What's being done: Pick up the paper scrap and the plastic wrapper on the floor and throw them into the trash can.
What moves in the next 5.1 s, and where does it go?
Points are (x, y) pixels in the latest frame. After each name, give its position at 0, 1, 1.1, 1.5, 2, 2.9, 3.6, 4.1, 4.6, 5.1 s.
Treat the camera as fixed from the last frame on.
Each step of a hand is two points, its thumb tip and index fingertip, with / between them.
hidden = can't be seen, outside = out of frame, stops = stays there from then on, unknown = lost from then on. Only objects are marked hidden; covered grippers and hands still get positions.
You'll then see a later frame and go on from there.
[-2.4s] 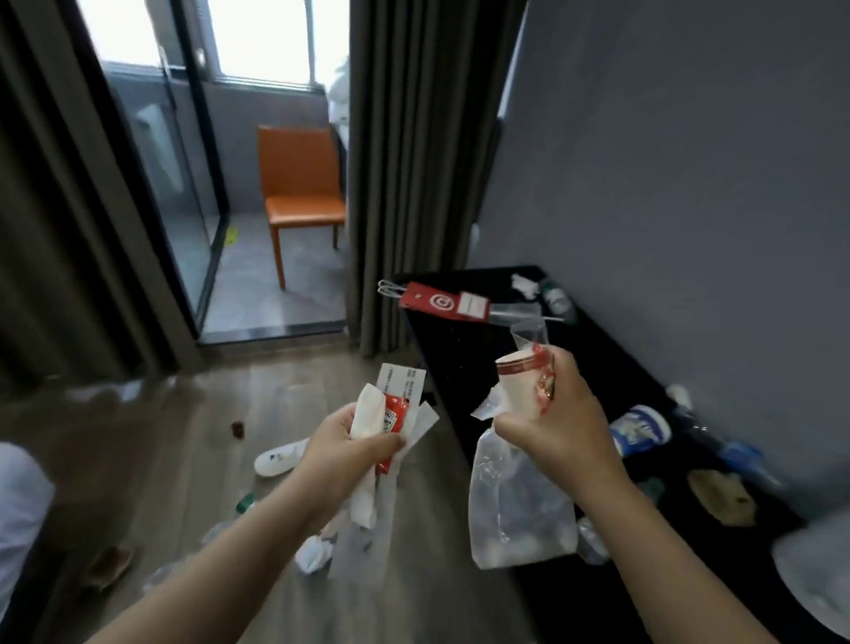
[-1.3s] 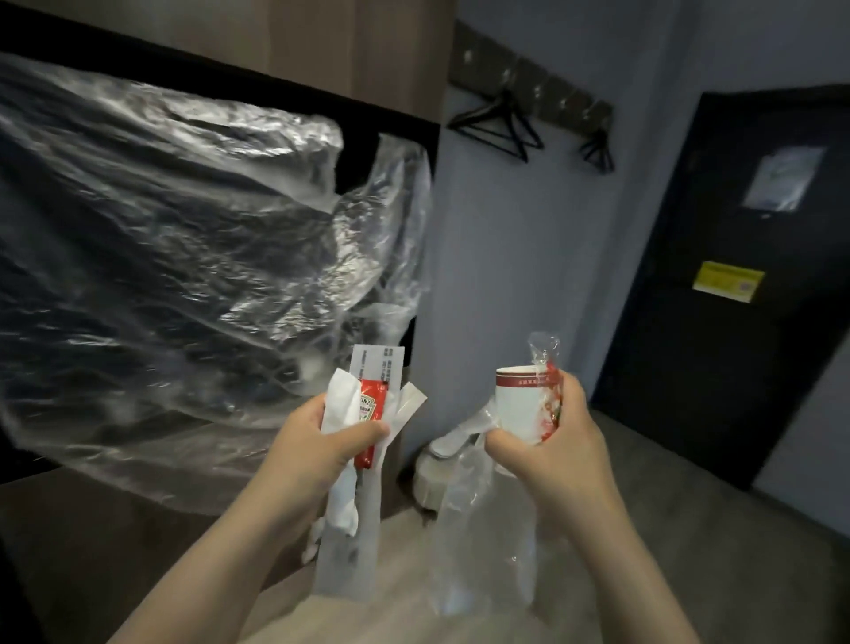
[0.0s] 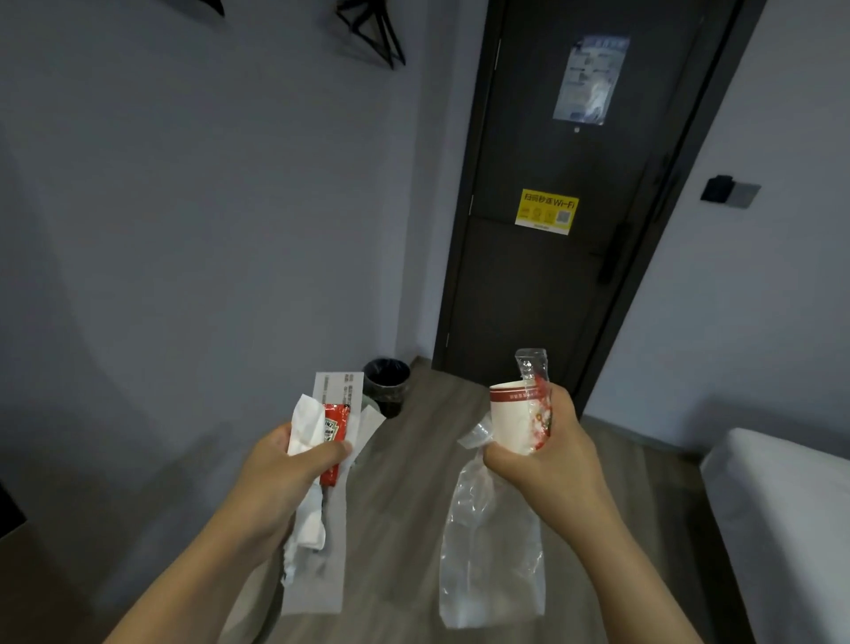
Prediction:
bundle of tissue and wrappers with red sachet: (324, 458) (375, 264) (377, 256) (388, 259) (402, 274) (392, 354) (387, 348) hidden hidden hidden
paper cup with clear plastic bag: (511, 451) (446, 275) (442, 271) (441, 270) (442, 274) (433, 351) (401, 356) (385, 368) stops
left hand: (349, 442)/(346, 428) (382, 262)/(382, 260) (386, 254)/(384, 253) (393, 260)/(391, 259) (402, 275)/(401, 279) (395, 352)/(383, 360) (380, 369)/(379, 370) (373, 367)/(372, 369) (375, 355)/(373, 357) (385, 297)/(381, 299)
right hand: (486, 451)/(514, 396) (434, 267)/(447, 249) (431, 262)/(443, 245) (432, 260)/(443, 247) (435, 264)/(443, 254) (422, 340)/(431, 333) (395, 346)/(404, 338) (385, 354)/(392, 353) (394, 351)/(392, 349) (405, 297)/(401, 296)

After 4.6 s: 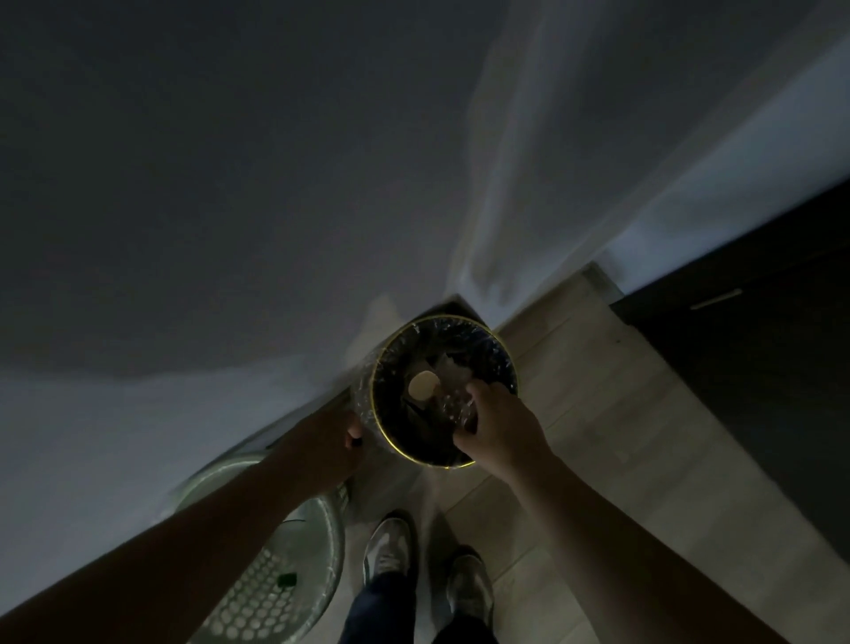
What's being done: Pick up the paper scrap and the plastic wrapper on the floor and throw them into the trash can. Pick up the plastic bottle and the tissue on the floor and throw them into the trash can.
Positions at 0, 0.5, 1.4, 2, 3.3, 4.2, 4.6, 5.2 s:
left hand: (359, 447)/(359, 433) (268, 621)/(269, 503) unknown
right hand: (456, 427)/(465, 386) (619, 570)/(580, 445) unknown

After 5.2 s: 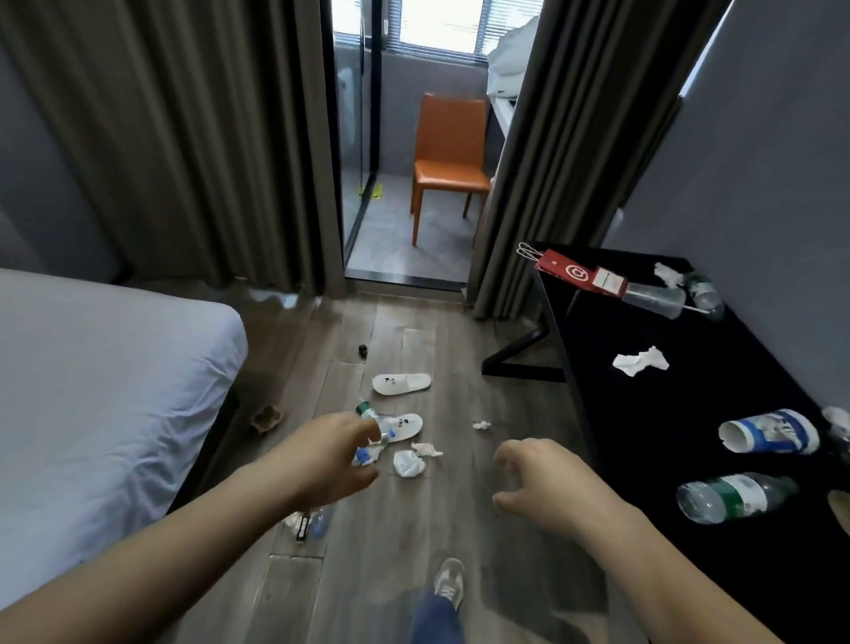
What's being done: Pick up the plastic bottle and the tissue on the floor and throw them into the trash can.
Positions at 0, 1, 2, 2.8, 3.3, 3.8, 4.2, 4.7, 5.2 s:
bunch of crumpled white tissues: (410, 461) (410, 461) (410, 461) (410, 461) (410, 461) (410, 461) (398, 464) (394, 467) (411, 457)
left hand: (384, 460)/(386, 434) (405, 392)/(401, 390) (414, 451)/(412, 439) (425, 463)/(432, 437) (418, 466)/(422, 439) (399, 463)/(402, 444) (387, 453)/(386, 439) (376, 455)/(371, 437) (386, 447)/(380, 432)
right hand: (490, 489)/(489, 452) (458, 396)/(461, 392) (451, 442)/(453, 436) (469, 433)/(476, 420) (455, 442)/(459, 435) (412, 459)/(423, 434) (395, 468)/(406, 440) (393, 470)/(395, 454) (409, 458)/(408, 453)

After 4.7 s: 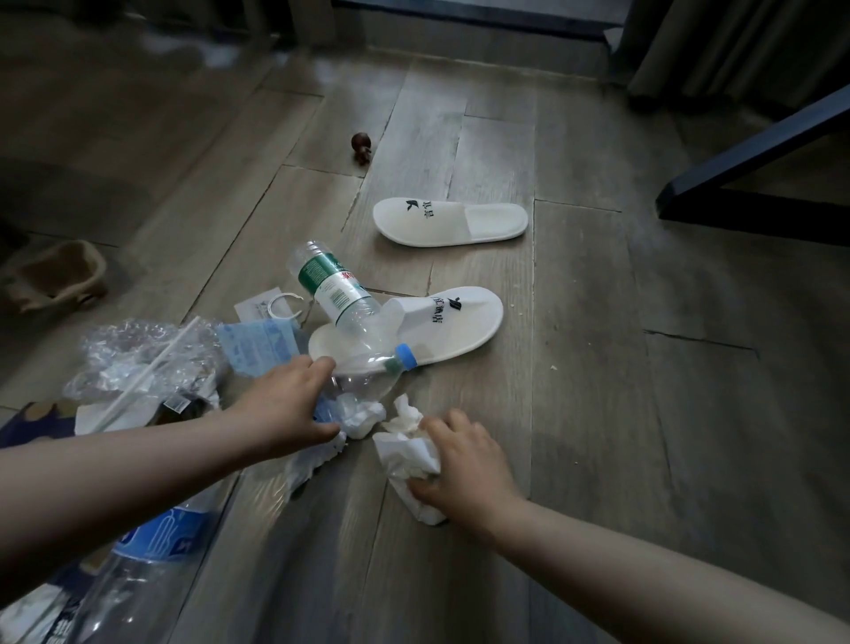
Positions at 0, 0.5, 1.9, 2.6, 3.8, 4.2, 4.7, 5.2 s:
clear plastic bottle with blue cap and label: (325, 402) (352, 391) hidden hidden hidden hidden hidden hidden
bunch of crumpled white tissues: (412, 459) (471, 437) hidden hidden hidden hidden hidden hidden
left hand: (349, 422)/(341, 359) (382, 406)/(367, 346) unknown
right hand: (407, 475)/(418, 418) (463, 446)/(460, 427) unknown

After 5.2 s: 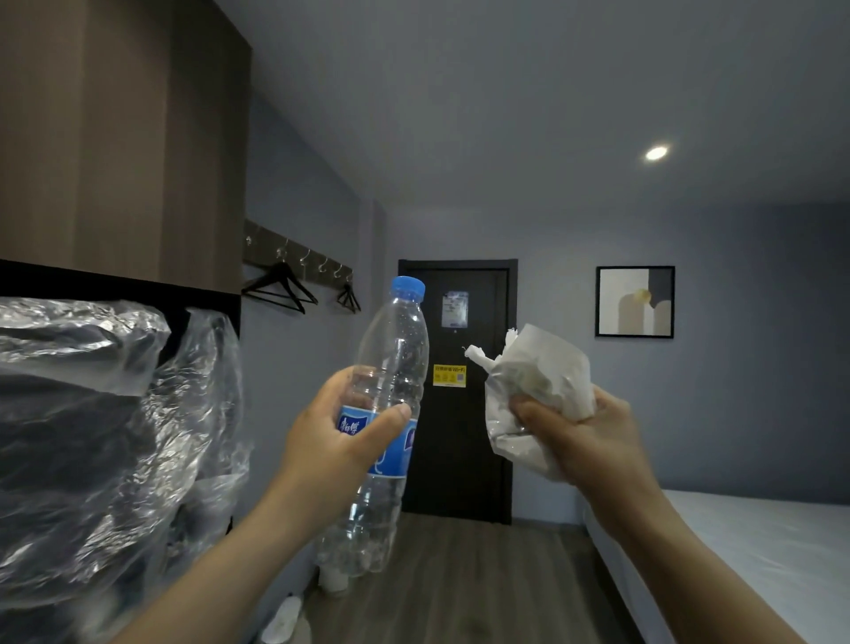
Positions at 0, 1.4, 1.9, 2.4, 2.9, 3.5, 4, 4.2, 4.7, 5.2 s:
clear plastic bottle with blue cap and label: (377, 432) (392, 380) (382, 380) (367, 390) (346, 422) (336, 448) (347, 489) (351, 513) (346, 553) (337, 546)
bunch of crumpled white tissues: (538, 398) (443, 360) (426, 359) (413, 364) (387, 389) (372, 415) (372, 437) (370, 450) (369, 482) (373, 492)
left hand: (407, 403)/(387, 371) (406, 361)/(401, 354) (396, 361)/(392, 356) (385, 370)/(381, 366) (363, 392)/(358, 390) (350, 411)/(345, 411) (355, 444)/(348, 449) (354, 466)/(350, 473) (349, 504)/(341, 513) (356, 502)/(350, 507)
right hand: (514, 402)/(522, 400) (438, 361)/(440, 359) (422, 360)/(424, 358) (409, 363)/(411, 363) (386, 383)/(384, 389) (370, 408)/(370, 414) (369, 432)/(370, 435) (367, 446)/(368, 448) (365, 479)/(367, 480) (369, 487)/(373, 492)

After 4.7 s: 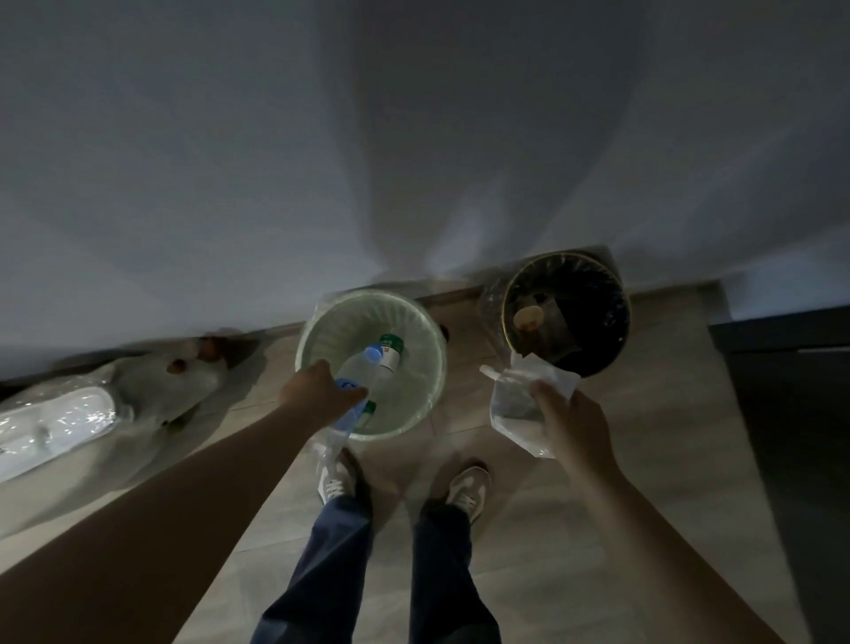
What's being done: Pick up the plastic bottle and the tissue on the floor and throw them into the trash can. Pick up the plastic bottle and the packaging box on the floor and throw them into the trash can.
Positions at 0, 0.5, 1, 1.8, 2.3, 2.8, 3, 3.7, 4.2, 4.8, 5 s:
clear plastic bottle with blue cap and label: (348, 401) (391, 344) (391, 344) (391, 344) (391, 344) hidden hidden hidden hidden hidden hidden
bunch of crumpled white tissues: (530, 404) (546, 405) (556, 313) (559, 322) (559, 322) hidden hidden hidden hidden hidden hidden
left hand: (368, 386)/(330, 377) (409, 399)/(397, 375) (465, 360)/(454, 337) (476, 309)/(464, 259) unknown
right hand: (534, 379)/(535, 394) (555, 382)/(557, 395) (568, 318)/(614, 310) (643, 350)/(648, 305) unknown

